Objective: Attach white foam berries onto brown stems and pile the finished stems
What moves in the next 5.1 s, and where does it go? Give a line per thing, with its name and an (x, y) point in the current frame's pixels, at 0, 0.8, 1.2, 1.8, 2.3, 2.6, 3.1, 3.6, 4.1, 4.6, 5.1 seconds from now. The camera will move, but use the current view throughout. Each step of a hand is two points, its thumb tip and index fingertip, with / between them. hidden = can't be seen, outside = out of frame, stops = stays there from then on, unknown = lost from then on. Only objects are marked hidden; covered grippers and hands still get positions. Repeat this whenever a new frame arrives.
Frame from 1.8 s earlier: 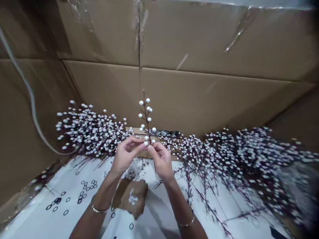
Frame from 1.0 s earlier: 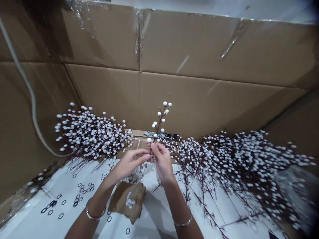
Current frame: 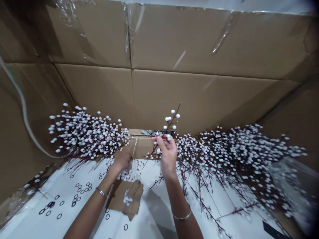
brown stem with white berries: (166, 133) (141, 143) (143, 144) (143, 144) (142, 144) (141, 143) (142, 146) stops
white foam berry: hidden (130, 141) (133, 143) (135, 145) stops
left hand: (130, 163)/(129, 163) (130, 143)/(129, 138) (133, 145)/(131, 141) (135, 148)/(134, 143) (133, 148)/(133, 143) (132, 147)/(132, 143) (133, 149)/(133, 145) stops
right hand: (159, 137)/(160, 138) (138, 147)/(140, 150) (139, 147)/(145, 151) (140, 150)/(146, 153) (139, 149)/(144, 152) (138, 149)/(140, 151) (137, 151)/(140, 153) (136, 151)/(138, 151) stops

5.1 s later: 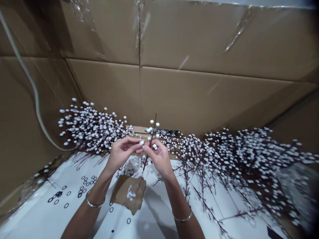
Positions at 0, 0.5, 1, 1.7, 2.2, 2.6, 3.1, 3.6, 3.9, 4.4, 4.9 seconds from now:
brown stem with white berries: (150, 143) (150, 144) (161, 142) (167, 141) (173, 145) (172, 146) (160, 145) (147, 154) stops
left hand: (141, 145)/(140, 142) (141, 146)/(141, 143) (149, 171)/(152, 177) (154, 167)/(152, 172) (150, 158)/(149, 164) (140, 166)/(141, 166) (142, 146)/(143, 142) (136, 140)/(136, 138) (137, 140)/(136, 139) (140, 141)/(138, 140) (140, 142)/(138, 140)
right hand: (144, 146)/(147, 147) (143, 146)/(147, 148) (157, 139)/(159, 142) (174, 135)/(174, 133) (179, 137)/(179, 136) (176, 136)/(175, 136) (161, 139)/(158, 138) (144, 146)/(144, 151) (144, 146)/(144, 150) (144, 146)/(146, 152) (144, 146)/(144, 149)

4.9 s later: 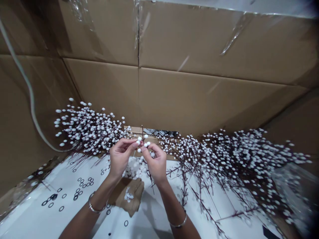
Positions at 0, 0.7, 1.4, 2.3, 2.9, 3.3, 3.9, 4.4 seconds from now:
brown stem with white berries: (146, 155) (142, 155) (147, 150) (163, 154) (150, 164) (149, 166) (148, 167) (146, 167)
left hand: (138, 143)/(136, 141) (138, 142)/(136, 142) (148, 153)/(147, 153) (137, 156)/(138, 155) (137, 144)/(136, 138) (141, 147)/(137, 141) (141, 147)/(139, 142) (141, 148)/(141, 143)
right hand: (142, 146)/(142, 150) (142, 146)/(140, 149) (150, 143)/(150, 135) (169, 138)/(163, 143) (146, 149)/(146, 160) (149, 147)/(148, 157) (148, 146)/(146, 156) (150, 145)/(146, 152)

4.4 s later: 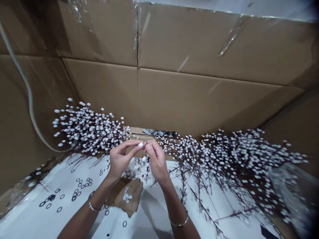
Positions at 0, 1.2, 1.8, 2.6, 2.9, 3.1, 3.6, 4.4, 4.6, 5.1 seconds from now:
brown stem with white berries: (145, 167) (144, 167) (143, 168) (156, 154) (148, 145) (105, 126) (87, 125) hidden hidden hidden
brown stem with white berries: hidden hidden hidden hidden hidden hidden hidden hidden (165, 144) (154, 132)
white foam berry: (141, 145) (139, 142) (140, 144) (161, 134) (159, 125) (113, 102) hidden hidden hidden hidden
left hand: (140, 148)/(140, 143) (140, 144)/(137, 141) (140, 146)/(137, 142) (157, 170)/(158, 147) (148, 155)/(150, 146) (115, 132)/(113, 126) (94, 125)/(89, 116) (118, 157)/(122, 144) (120, 151)/(124, 142) (137, 152)/(139, 155)
right hand: (149, 145)/(145, 152) (143, 148)/(139, 153) (144, 148)/(139, 153) (162, 140)/(157, 146) (163, 138)/(159, 132) (158, 140)/(160, 131) (154, 142)/(158, 132) (160, 155)/(158, 154) (161, 140)/(162, 142) (153, 130)/(153, 129)

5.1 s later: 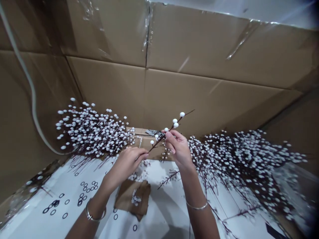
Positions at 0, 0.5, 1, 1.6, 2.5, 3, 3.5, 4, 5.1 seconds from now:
brown stem with white berries: (166, 134) (151, 117) (151, 117) (139, 107) (159, 107) (159, 107) (164, 117) (170, 124) (171, 123)
cardboard strip glue applicator: (141, 192) (141, 192) (143, 192) (161, 145) (177, 131) (178, 131) (194, 127) (198, 127) (209, 127)
left hand: (148, 154)/(150, 157) (138, 146)/(140, 147) (138, 146)/(140, 147) (137, 141)/(139, 142) (148, 145)/(150, 143) (148, 145)/(150, 143) (149, 147)/(151, 146) (152, 151)/(153, 150) (151, 150)/(153, 148)
right hand: (167, 132)/(165, 131) (143, 181)/(148, 176) (144, 184)/(149, 183) (166, 144)/(165, 143) (178, 140)/(177, 137) (179, 140)/(179, 137) (194, 140)/(196, 137) (194, 140)/(198, 137) (205, 140)/(208, 138)

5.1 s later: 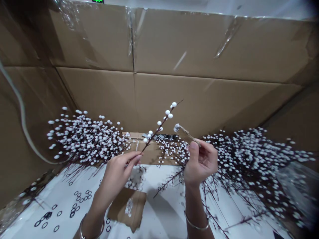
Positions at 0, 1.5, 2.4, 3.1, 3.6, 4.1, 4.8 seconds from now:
brown stem with white berries: (160, 127) (164, 131) (167, 140) (168, 140) (168, 140) (165, 138) (147, 125)
cardboard strip glue applicator: (186, 133) (192, 131) (210, 128) (210, 128) (209, 129) (206, 131) (132, 198)
left hand: (139, 157)/(143, 154) (140, 159)/(144, 156) (139, 162)/(143, 161) (139, 162)/(143, 162) (139, 162)/(143, 161) (137, 160)/(140, 161) (123, 155)/(127, 153)
right hand: (193, 144)/(196, 141) (198, 142)/(201, 140) (217, 140)/(221, 141) (217, 140)/(221, 140) (217, 139)/(219, 140) (215, 138)/(216, 139) (133, 184)/(131, 186)

